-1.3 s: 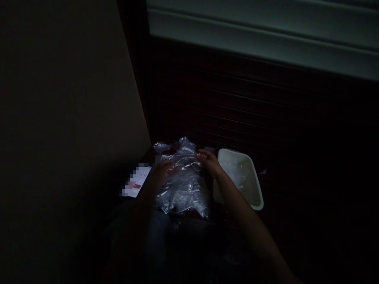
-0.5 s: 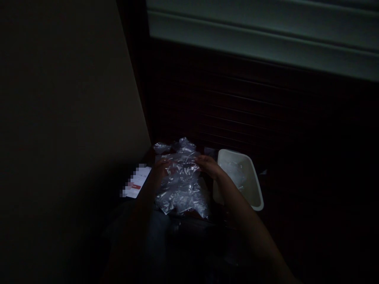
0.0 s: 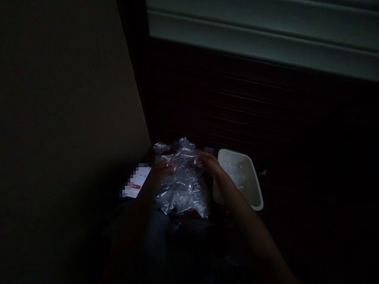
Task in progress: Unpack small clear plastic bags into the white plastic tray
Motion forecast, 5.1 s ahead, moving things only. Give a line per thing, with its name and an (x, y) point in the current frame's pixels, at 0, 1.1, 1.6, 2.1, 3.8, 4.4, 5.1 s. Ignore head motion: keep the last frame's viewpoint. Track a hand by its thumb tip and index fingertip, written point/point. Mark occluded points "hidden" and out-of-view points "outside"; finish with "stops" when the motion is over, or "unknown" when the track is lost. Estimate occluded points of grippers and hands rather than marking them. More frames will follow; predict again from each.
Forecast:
small clear plastic bag: (182, 165) (182, 164) (182, 163) (181, 167) (186, 177) (187, 176) (187, 166)
right hand: (198, 155)/(197, 154) (196, 160)/(196, 157) (199, 155)/(201, 155) (199, 155)/(199, 156) (191, 161)/(188, 166) (188, 172)/(191, 170) (197, 155)/(199, 157)

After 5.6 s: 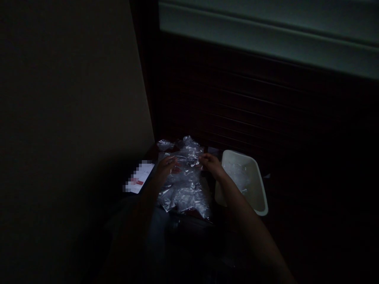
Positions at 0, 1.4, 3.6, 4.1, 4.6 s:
right hand: (199, 158)/(201, 159) (202, 162)/(196, 163) (199, 159)/(199, 157) (198, 158)/(195, 159) (197, 166)/(195, 161)

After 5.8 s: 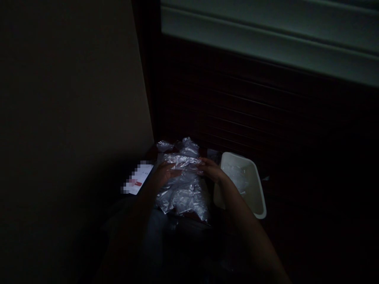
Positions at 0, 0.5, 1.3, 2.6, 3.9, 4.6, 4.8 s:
left hand: (177, 164)/(174, 162) (177, 165)/(177, 161) (174, 162)/(173, 160) (177, 166)/(176, 162) (181, 165)/(175, 155) (186, 172)/(188, 161) (184, 172)/(188, 164)
right hand: (196, 166)/(196, 161) (198, 164)/(199, 161) (195, 168)/(193, 165) (191, 175)/(192, 174) (190, 171)/(190, 169) (192, 169)/(194, 169) (191, 172)/(193, 171)

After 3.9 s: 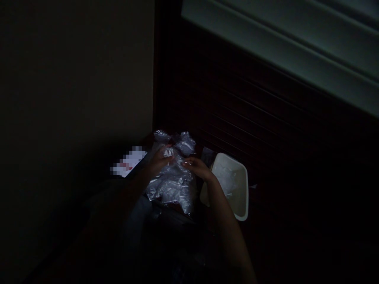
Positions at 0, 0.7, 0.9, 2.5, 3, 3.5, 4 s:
small clear plastic bag: (175, 159) (182, 160) (182, 161) (183, 162) stops
left hand: (175, 157)/(171, 146) (179, 165)/(183, 155) (177, 164)/(183, 157) (180, 164)/(179, 166) (181, 163)/(181, 164) (180, 162)/(179, 161) (178, 162)/(177, 160)
right hand: (183, 165)/(184, 163) (185, 162)/(187, 163) (183, 165)/(186, 165) (185, 159)/(188, 158) (187, 159)/(188, 161) stops

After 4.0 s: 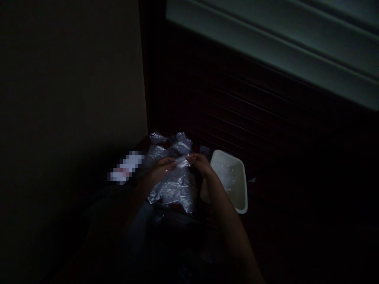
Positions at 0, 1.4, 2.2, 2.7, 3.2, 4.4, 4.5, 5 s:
small clear plastic bag: (182, 163) (222, 171) (220, 175) (221, 176) stops
small clear plastic bag: hidden hidden hidden hidden hidden (173, 166) (175, 165) (178, 159)
left hand: (175, 162)/(174, 160) (167, 161)/(166, 159) stops
right hand: (186, 158)/(186, 160) (216, 173)/(215, 174) (212, 178)/(212, 172) (215, 173)/(216, 170) (219, 162)/(218, 159) (183, 166)/(183, 167) (184, 164)/(184, 165) (187, 159)/(184, 164)

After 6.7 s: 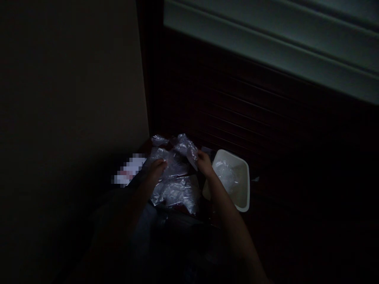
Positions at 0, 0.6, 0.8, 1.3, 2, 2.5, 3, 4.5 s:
small clear plastic bag: (189, 154) (188, 156) (188, 156) (186, 158) (180, 164) (183, 158) (182, 160) (180, 159)
left hand: (168, 162)/(166, 163) (169, 162)/(167, 162) (170, 162)/(167, 163) (172, 160)/(167, 161) (180, 166)/(179, 167) (175, 163)/(175, 162) (174, 161)/(174, 163) (173, 162)/(168, 160)
right hand: (194, 154)/(191, 155) (192, 156)/(191, 156) (193, 157)/(191, 157) (191, 158)/(190, 159) (185, 163)/(184, 165) (193, 154)/(192, 156) (191, 153)/(192, 155) (187, 156)/(189, 163)

